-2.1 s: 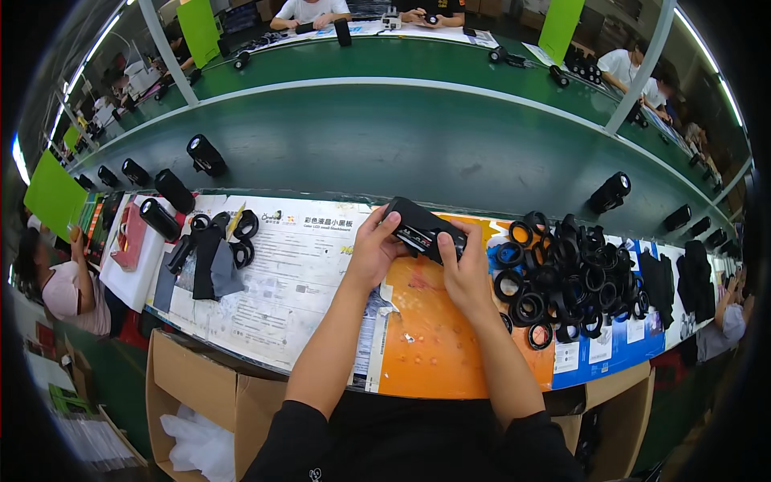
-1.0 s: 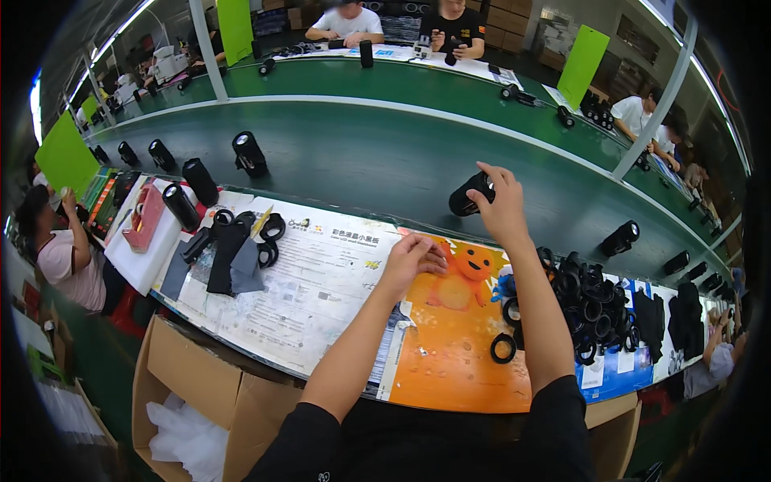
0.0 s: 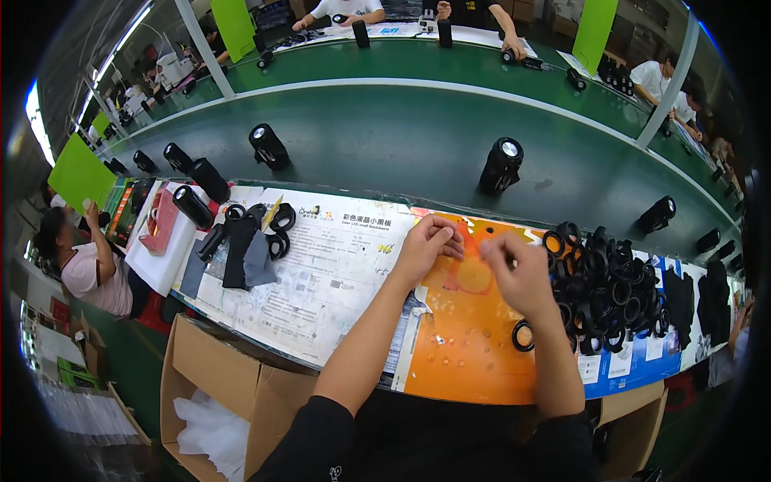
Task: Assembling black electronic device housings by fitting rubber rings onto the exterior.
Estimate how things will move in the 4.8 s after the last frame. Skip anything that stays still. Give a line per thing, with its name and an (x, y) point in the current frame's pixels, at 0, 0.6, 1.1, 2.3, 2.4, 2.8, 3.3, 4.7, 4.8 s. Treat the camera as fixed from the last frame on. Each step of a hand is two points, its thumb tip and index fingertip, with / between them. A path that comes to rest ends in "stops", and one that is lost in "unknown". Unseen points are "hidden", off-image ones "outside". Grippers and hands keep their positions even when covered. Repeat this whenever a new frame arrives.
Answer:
black cylindrical speaker housing: (269, 147) (269, 147) (282, 147) (383, 234) (392, 232) (384, 235) stops
left hand: (450, 227)/(453, 229) (394, 184)/(387, 182) (286, 143)/(259, 123) (377, 239)/(336, 208) (382, 237)/(343, 204) (377, 240)/(335, 208) stops
right hand: (485, 245)/(489, 252) (473, 296)/(482, 289) (468, 294)/(478, 290) unknown

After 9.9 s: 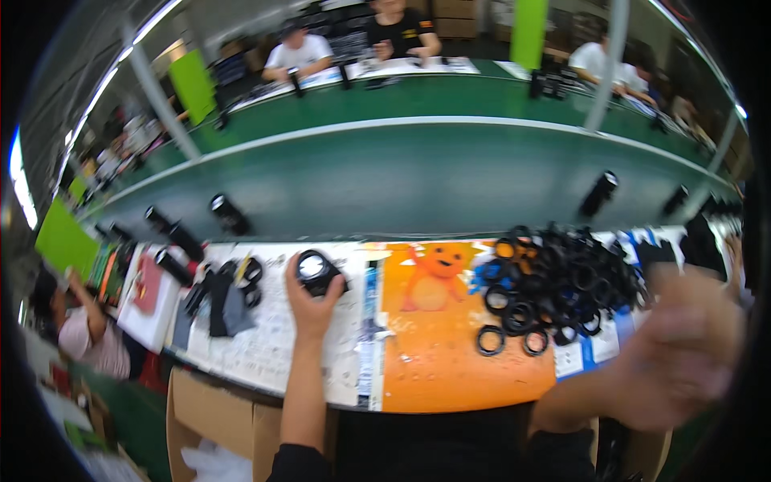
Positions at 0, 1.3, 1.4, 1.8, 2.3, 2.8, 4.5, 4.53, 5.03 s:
black cylindrical speaker housing: (319, 274) (361, 255) (377, 253) (394, 270) (369, 282) (368, 286) (361, 285) (362, 285) (369, 286)
left hand: (334, 280)/(292, 257) (351, 238)/(335, 237) (363, 237)/(351, 238) (372, 260)/(375, 245) (356, 261)/(356, 247) (342, 284)/(363, 252) (327, 284)/(349, 250) (327, 286)/(353, 250) (353, 276)/(363, 252)
right hand: (653, 368)/(650, 354) (389, 300)/(396, 252) (386, 304)/(404, 248) (401, 305)/(419, 258) (383, 322)/(401, 277) (381, 329)/(401, 283) (379, 325)/(396, 278) (381, 326)/(398, 278) (383, 327)/(402, 281)

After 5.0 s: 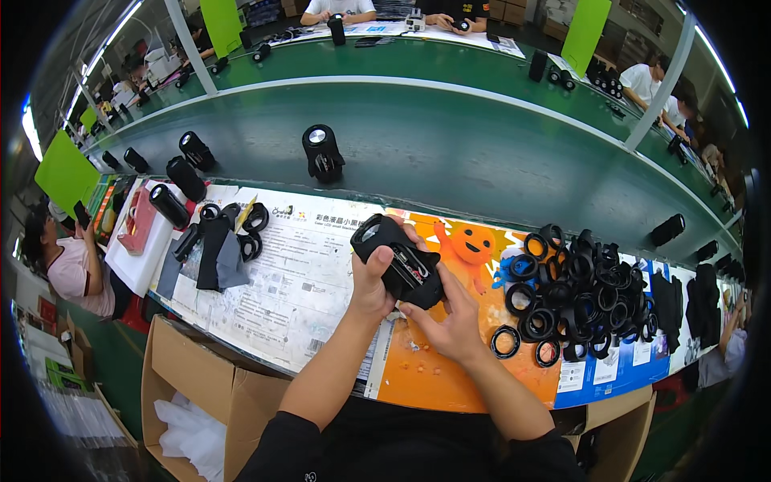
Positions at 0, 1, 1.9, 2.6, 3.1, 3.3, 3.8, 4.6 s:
black cylindrical speaker housing: (398, 261) (406, 263) (412, 262) (426, 270) (423, 270) (422, 270) (423, 272) (426, 282)
black rubber ring: hidden (516, 263) (467, 260) (439, 235) (432, 239) (430, 240) (429, 241) hidden
left hand: (386, 250)/(399, 222) (413, 251)/(407, 224) (421, 250)/(419, 223) (444, 274)/(434, 231) (447, 277)/(434, 231) (445, 277)/(434, 231) (444, 266)/(433, 227) (445, 282)/(431, 246)
right hand: (402, 309)/(432, 262) (518, 258)/(523, 248) (471, 271)/(474, 260) (454, 230)/(449, 231) (447, 257)/(438, 244) (451, 257)/(424, 236) (449, 258)/(418, 244) (390, 236)/(389, 241)

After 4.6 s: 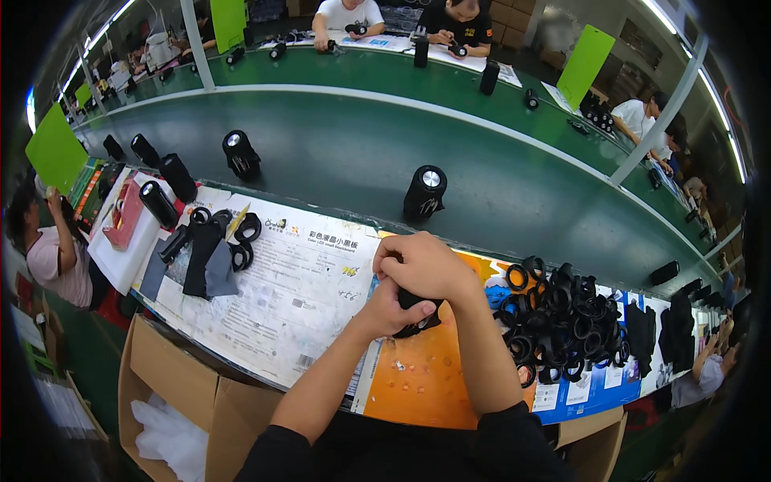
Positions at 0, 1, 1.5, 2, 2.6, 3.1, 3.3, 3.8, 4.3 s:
black cylindrical speaker housing: (416, 307) (416, 285) (384, 210) (397, 182) (377, 224) (364, 218) (369, 220) (373, 223) (364, 223)
black cylindrical speaker housing: (424, 193) (424, 193) (462, 207) (482, 281) (441, 305) stops
left hand: (434, 308)/(421, 273) (422, 324)/(407, 264) (390, 222)/(372, 192) (405, 184)/(396, 148) (347, 230)/(338, 213) (349, 230)/(349, 212) (357, 239)/(363, 214) (368, 238)/(366, 211) (363, 240)/(360, 206)
right hand: (386, 263)/(383, 266) (410, 217)/(405, 213) (443, 203)/(460, 171) (453, 276)/(487, 233) (414, 318)/(453, 279) (236, 297)/(207, 272) (239, 274)/(218, 253) (238, 248)/(231, 237) (241, 250)/(238, 245)

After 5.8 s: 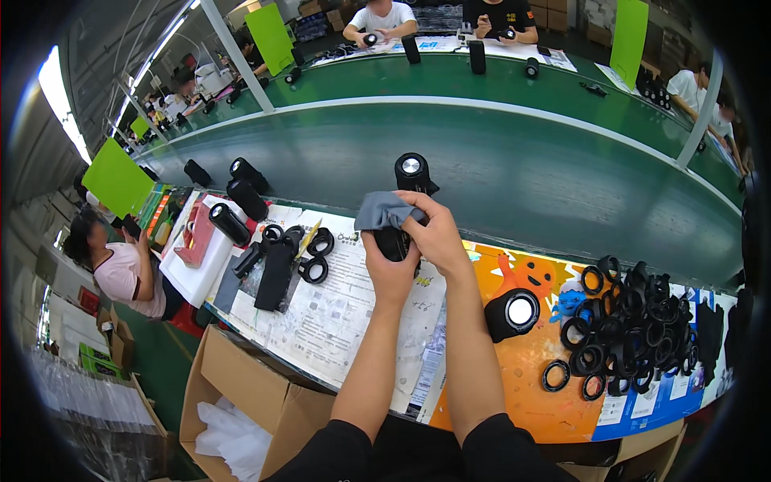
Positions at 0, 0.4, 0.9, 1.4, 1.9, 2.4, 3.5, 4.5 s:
black cylindrical speaker housing: (393, 239) (398, 232) (390, 237) (402, 250) (571, 204) (578, 193) (641, 236) (641, 236)
black cylindrical speaker housing: (512, 315) (512, 315) (512, 315) (512, 315) (512, 315) (512, 315) (477, 283) (468, 296)
grey wiping cloth: (385, 211) (420, 185) (284, 284) (276, 304) stops
left hand: (418, 237)/(376, 214) (429, 242)/(382, 208) (411, 233)/(376, 220) (380, 235)/(404, 221) (534, 201)/(484, 142) (490, 276)/(510, 252) (461, 266)/(474, 241) (439, 284)/(471, 254)
right hand: (399, 216)/(395, 203) (434, 187)/(439, 178) (314, 302)/(297, 276) (478, 271)/(467, 251) (562, 198)/(534, 191) (558, 194)/(577, 162) (475, 318)/(500, 278) (460, 338)/(485, 292)

